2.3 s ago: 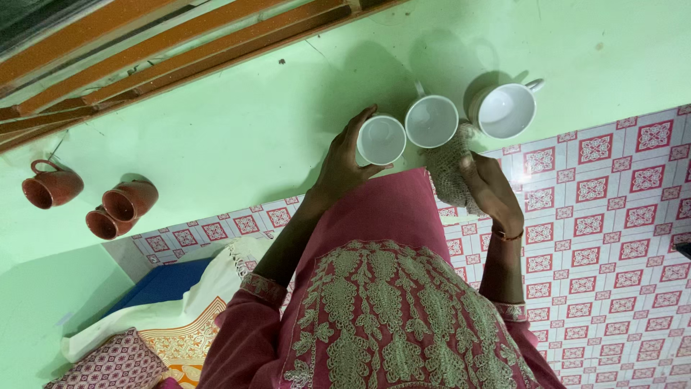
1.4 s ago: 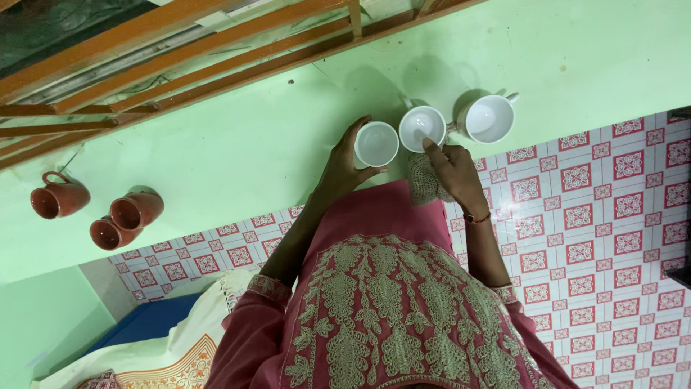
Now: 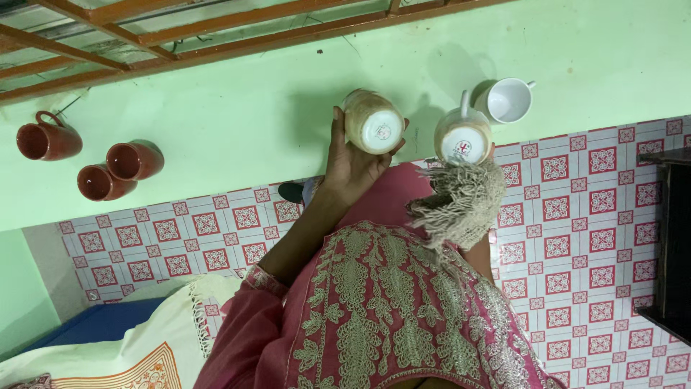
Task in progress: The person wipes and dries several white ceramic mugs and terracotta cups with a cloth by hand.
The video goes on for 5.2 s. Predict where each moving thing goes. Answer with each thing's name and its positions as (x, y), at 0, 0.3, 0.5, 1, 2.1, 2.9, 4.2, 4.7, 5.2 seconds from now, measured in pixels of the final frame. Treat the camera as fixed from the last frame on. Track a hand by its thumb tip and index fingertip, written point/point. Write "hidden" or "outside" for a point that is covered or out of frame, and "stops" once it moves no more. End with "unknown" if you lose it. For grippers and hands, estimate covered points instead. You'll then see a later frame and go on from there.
white and peach ceramic mug: (374, 121) (391, 125) (397, 126) (408, 136) (359, 133) (383, 123) (385, 126) (381, 122) (380, 120)
white and peach ceramic mug: (463, 136) (489, 147) (495, 149) (488, 165) (426, 116) (428, 114) (428, 114) (428, 117) (430, 128)
beige woven fringed cloth: (462, 203) (470, 217) (472, 220) (462, 230) (417, 165) (504, 182) (436, 180) (412, 174) (442, 163)
left hand: (333, 110)/(386, 111) (351, 112)/(398, 117) (356, 115)/(405, 119) (366, 118)/(424, 129) (357, 142)/(335, 127) (398, 147)/(372, 100) (394, 150)/(368, 99) (381, 149)/(368, 104) (377, 149)/(367, 102)
right hand: (505, 141)/(486, 129) (506, 149)/(489, 139) (504, 152)/(488, 142) (499, 164)/(486, 159) (419, 141)/(420, 124) (548, 192)/(535, 169) (475, 168)/(484, 159) (431, 132)/(430, 155) (449, 117)/(445, 107)

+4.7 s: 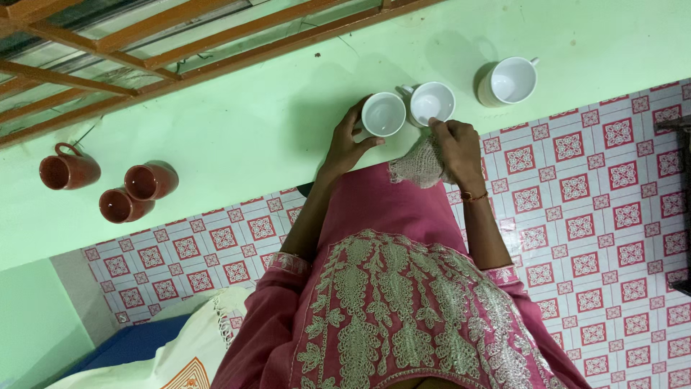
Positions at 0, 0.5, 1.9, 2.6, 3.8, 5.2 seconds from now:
beige woven fringed cloth: (420, 163) (450, 149) (421, 163) (449, 141) (438, 148) (448, 142)
right hand: (435, 119)/(437, 143) (453, 102)/(447, 92) (434, 142)/(438, 134) (453, 79)/(456, 58) (456, 103)/(454, 80) (454, 104)/(458, 92)

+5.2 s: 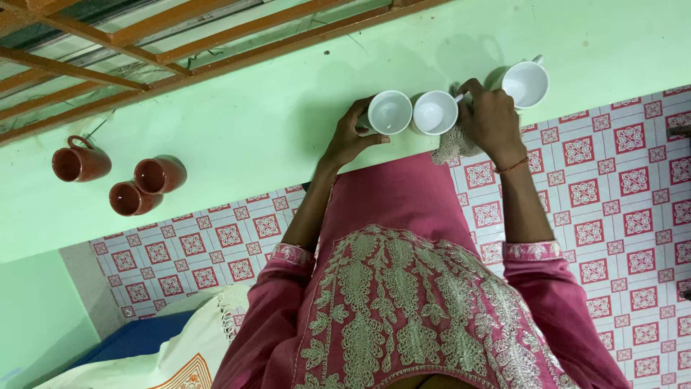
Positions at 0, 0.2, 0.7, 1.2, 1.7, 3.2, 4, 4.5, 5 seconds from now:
white and peach ceramic mug: (389, 112) (388, 112) (387, 112) (386, 113) (387, 112) (427, 237) (381, 258) (462, 356) outside
beige woven fringed cloth: (453, 142) (447, 141) (443, 150) (414, 168) (433, 176) (439, 270) (375, 278) (414, 360) (484, 388)
left hand: (389, 143)/(376, 99) (389, 142)/(376, 98) (391, 142)/(377, 96) (391, 141)/(376, 97) (399, 139)/(378, 93) (442, 222)/(453, 229) (425, 239)/(414, 251) (459, 355)/(496, 345) outside
right hand: (460, 103)/(464, 91) (464, 110)/(470, 104) (456, 120)/(467, 121) (424, 137)/(438, 142) (436, 148)/(438, 144) (375, 298)/(395, 257) (331, 252)/(339, 251) outside/(434, 322) (472, 345)/(497, 352)

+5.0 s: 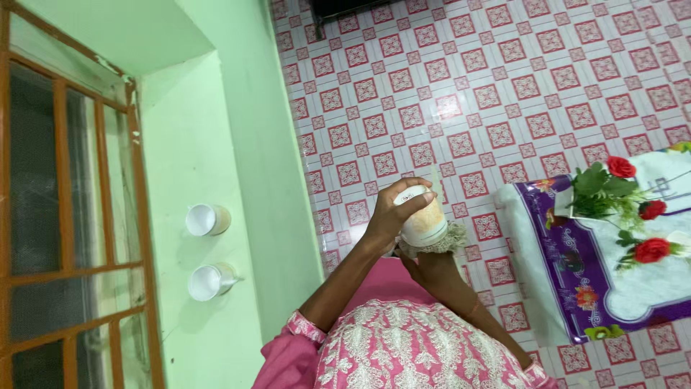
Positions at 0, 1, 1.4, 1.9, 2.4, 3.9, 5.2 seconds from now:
white and peach ceramic mug: (421, 215) (411, 49) outside outside outside outside outside
beige woven fringed cloth: (441, 242) (422, 118) (422, 20) outside outside outside outside
left hand: (428, 198)/(430, 189) (369, 45)/(429, 29) outside outside outside outside outside
right hand: (398, 253)/(404, 230) (413, 136)/(410, 130) (395, 58)/(397, 46) outside outside outside outside

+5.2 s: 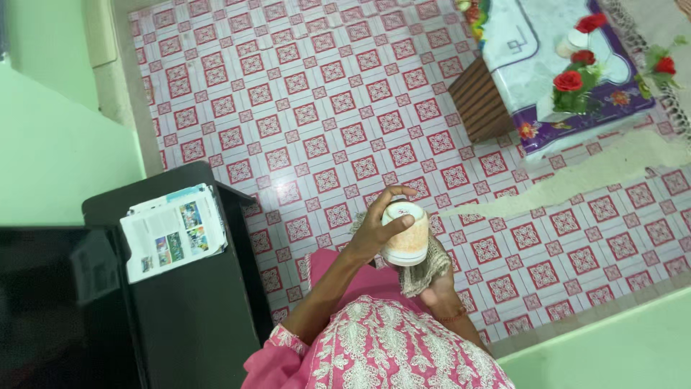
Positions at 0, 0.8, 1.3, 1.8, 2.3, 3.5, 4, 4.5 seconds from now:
white and peach ceramic mug: (405, 233) (471, 217) (492, 157) (522, 149) (537, 151) outside outside outside
beige woven fringed cloth: (425, 265) (513, 211) (518, 171) (559, 118) (582, 89) outside outside outside
left hand: (414, 223)/(415, 195) (488, 213)/(487, 205) (500, 141)/(499, 144) (530, 126)/(531, 134) (559, 117)/(566, 130) outside outside outside
right hand: (434, 236)/(413, 225) (480, 229)/(501, 212) (514, 177)/(499, 171) (570, 127)/(547, 128) (579, 104)/(592, 87) outside outside outside

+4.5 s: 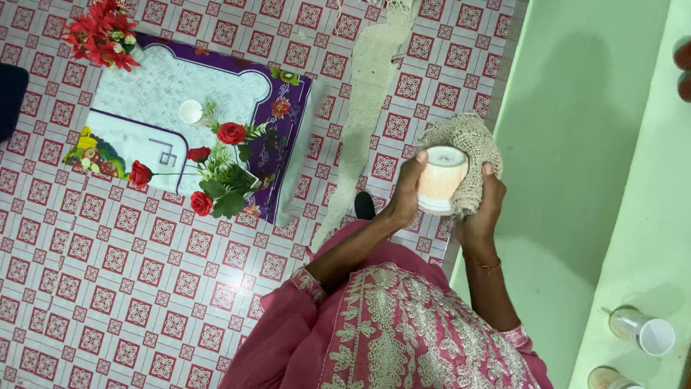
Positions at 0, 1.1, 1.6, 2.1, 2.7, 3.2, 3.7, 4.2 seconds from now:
white and peach ceramic mug: (441, 180) (372, 101) (398, 64) outside outside outside outside hidden
beige woven fringed cloth: (471, 155) (399, 89) (420, 19) outside outside outside outside outside
left hand: (422, 152)/(447, 158) (348, 81)/(375, 84) (378, 42)/(405, 48) outside outside outside outside outside
right hand: (490, 170)/(473, 156) (397, 70)/(383, 83) (411, 42)/(414, 5) outside outside outside outside outside

